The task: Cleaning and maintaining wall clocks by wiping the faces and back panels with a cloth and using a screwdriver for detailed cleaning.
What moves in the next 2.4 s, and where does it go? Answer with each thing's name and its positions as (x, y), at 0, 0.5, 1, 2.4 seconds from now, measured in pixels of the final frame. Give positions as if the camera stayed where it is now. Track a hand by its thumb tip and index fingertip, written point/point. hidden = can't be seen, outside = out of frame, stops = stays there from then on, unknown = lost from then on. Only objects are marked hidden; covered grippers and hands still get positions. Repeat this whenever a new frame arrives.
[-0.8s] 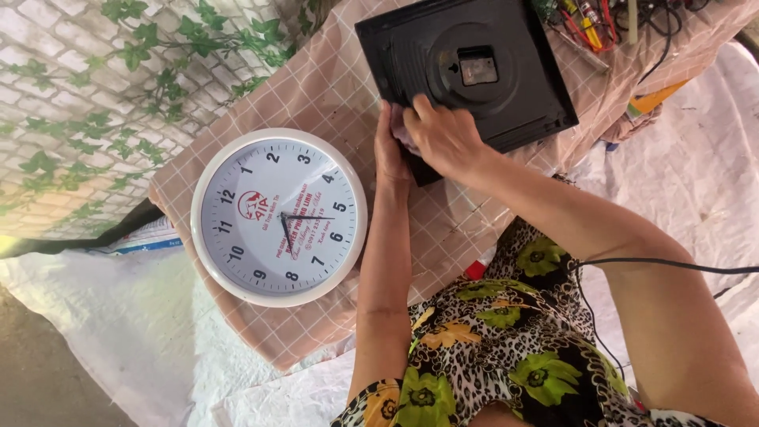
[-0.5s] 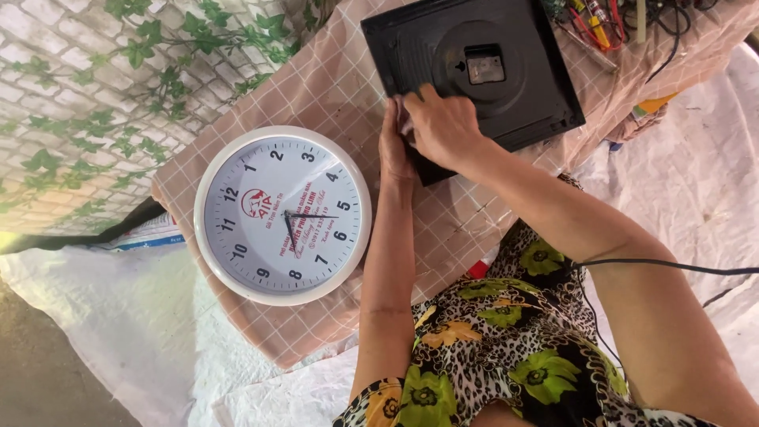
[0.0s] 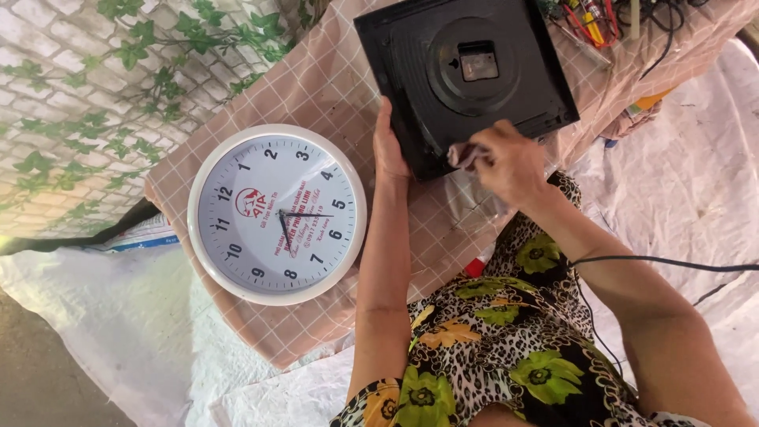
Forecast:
small mauve cleaning cloth: (466, 155) (436, 149) (513, 117) (544, 32)
left hand: (386, 90)/(412, 90) (418, 94)/(395, 104) (417, 100)/(402, 110) (418, 108)/(396, 110)
right hand: (477, 158)/(471, 143) (451, 173)/(444, 162) (519, 150)/(513, 137) (550, 56)/(539, 68)

